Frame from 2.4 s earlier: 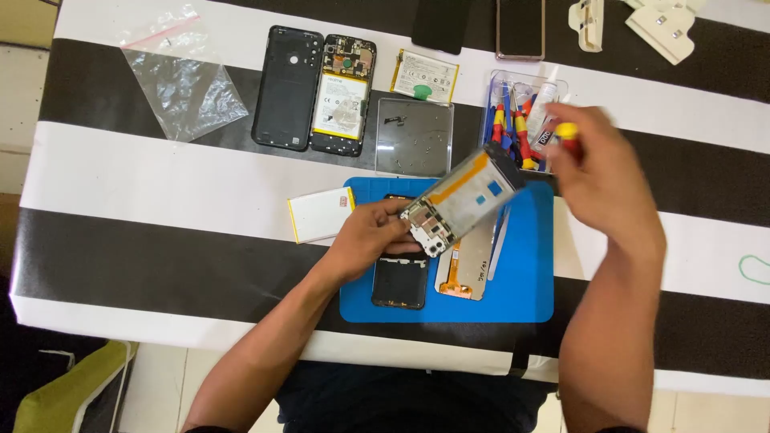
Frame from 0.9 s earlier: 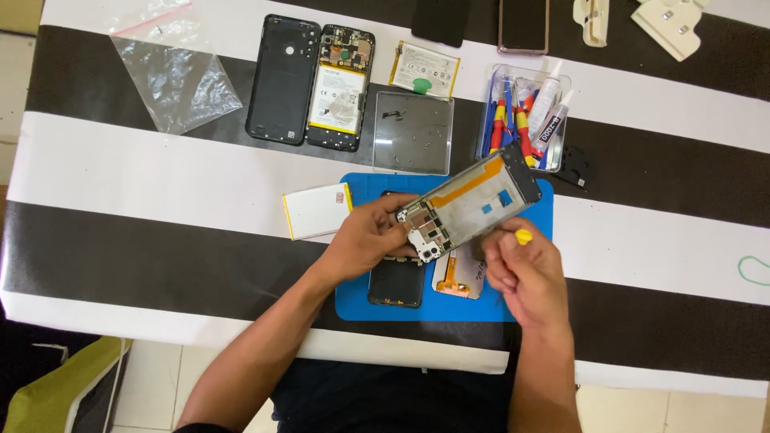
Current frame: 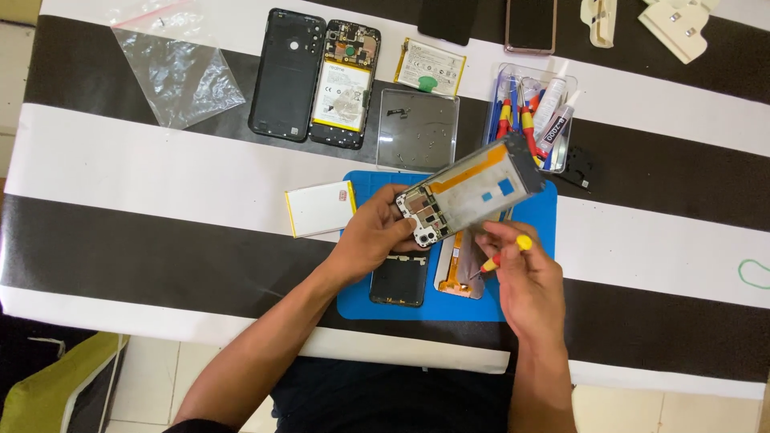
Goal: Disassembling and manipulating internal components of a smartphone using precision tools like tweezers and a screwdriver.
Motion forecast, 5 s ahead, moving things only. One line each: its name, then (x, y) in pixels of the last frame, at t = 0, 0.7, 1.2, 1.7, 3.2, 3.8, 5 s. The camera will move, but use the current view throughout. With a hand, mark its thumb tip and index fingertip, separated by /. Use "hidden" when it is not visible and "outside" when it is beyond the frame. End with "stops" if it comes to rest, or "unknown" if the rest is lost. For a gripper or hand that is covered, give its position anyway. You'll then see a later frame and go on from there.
smartphone chassis with circuit board and orange ribbon: (469, 190) (452, 174) (451, 175) (451, 173) (448, 154) (447, 153) (440, 152)
red and yellow screwdriver: (503, 256) (504, 215) (492, 222) (489, 225) (522, 279) (517, 287) (475, 224)
left hand: (414, 223)/(420, 190) (421, 216)/(416, 179) (423, 217)/(416, 180) (424, 217)/(416, 178) (416, 214)/(407, 171) (416, 215)/(406, 171) (416, 217)/(400, 166)
right hand: (510, 242)/(487, 224) (498, 210)/(540, 191) (483, 218)/(525, 202) (481, 221)/(522, 207) (521, 280)/(548, 270) (502, 284)/(547, 267) (460, 231)/(522, 212)

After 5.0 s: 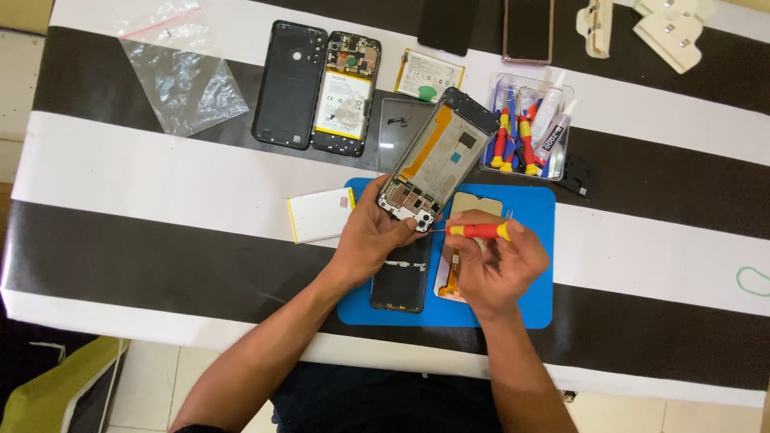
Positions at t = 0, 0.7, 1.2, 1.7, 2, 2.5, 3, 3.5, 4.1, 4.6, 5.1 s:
red and yellow screwdriver: (472, 231) (465, 238) (472, 236) (465, 236) (450, 234) (461, 227) (463, 232) (460, 231) (460, 230) (447, 224) (457, 227)
right hand: (457, 238)/(518, 219) (442, 239)/(500, 228) (450, 235)/(516, 233) (443, 234)/(491, 224) (437, 234)/(455, 219) (455, 230)/(485, 222) (458, 235)/(489, 229) (454, 233)/(478, 232) (460, 232)/(480, 237) (437, 238)/(467, 217) (471, 232)/(480, 220)

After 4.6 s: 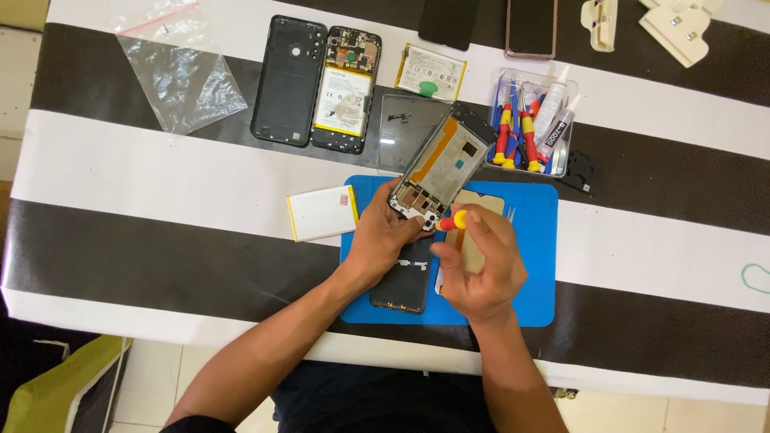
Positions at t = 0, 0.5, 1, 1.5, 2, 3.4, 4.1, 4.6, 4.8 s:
red and yellow screwdriver: (449, 223) (459, 226) (462, 226) (458, 226) (460, 222) (464, 233) stops
right hand: (439, 237)/(470, 216) (473, 231)/(482, 219) (464, 234)/(480, 219) (456, 235)/(471, 224) (472, 223)/(473, 217) (454, 237)/(480, 235) (456, 233)/(476, 239) (453, 239)/(479, 239) (467, 235)/(484, 231)

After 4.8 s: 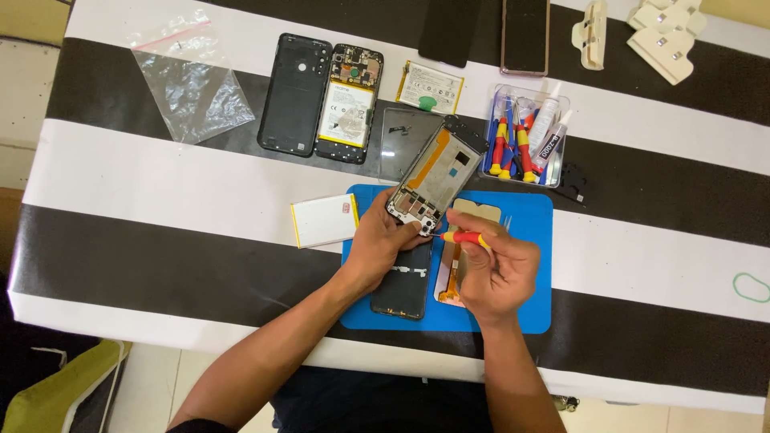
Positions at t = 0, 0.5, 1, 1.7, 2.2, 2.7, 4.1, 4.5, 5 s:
smartphone chassis with circuit board and orange ribbon: (437, 177) (437, 176) (437, 176) (435, 174) (447, 198) (448, 265) (403, 263) stops
red and yellow screwdriver: (463, 237) (459, 234) (461, 236) (517, 230) (521, 267) (510, 245) (510, 245) (515, 244) (553, 257)
metal tweezers: hidden hidden hidden (498, 253) (498, 253) (498, 253) (501, 244) (517, 250) (506, 266)
left hand: (417, 224)/(407, 189) (414, 224)/(404, 189) (418, 224)/(407, 188) (414, 225)/(403, 186) (403, 232)/(400, 184) (400, 252)/(420, 198) (398, 243)/(415, 207) stops
right hand: (464, 241)/(481, 237) (458, 239)/(471, 237) (465, 238)/(478, 237) (534, 219)/(571, 203) (514, 244)/(526, 226) (483, 254)/(477, 250) (498, 243)/(507, 247) (525, 241)/(529, 235) (513, 270)/(519, 252)

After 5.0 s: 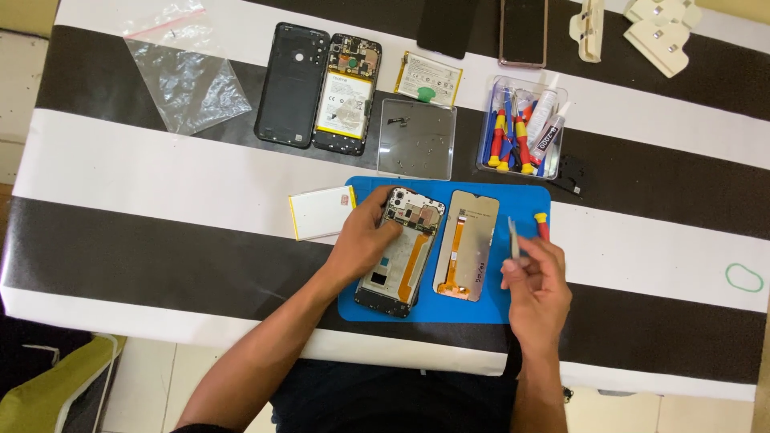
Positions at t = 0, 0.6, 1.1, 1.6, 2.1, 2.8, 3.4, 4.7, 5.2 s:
metal tweezers: (513, 250) (555, 272) (541, 250) (570, 306) (568, 317) (563, 328) (610, 259) (485, 138) (468, 142)
left hand: (396, 230)/(411, 194) (398, 222)/(407, 198) (398, 224)/(410, 198) (401, 221)/(409, 198) (398, 220)/(406, 197) (400, 222)/(410, 197) (410, 224)/(417, 201) (418, 236)/(430, 214) (416, 236)/(428, 212)
right hand: (513, 260)/(519, 242) (533, 270)/(553, 255) (517, 257)/(528, 242) (532, 309)/(568, 297) (532, 314)/(544, 316) (530, 326)/(542, 331) (581, 256)/(563, 247) (474, 175)/(470, 173) (465, 171)/(459, 170)

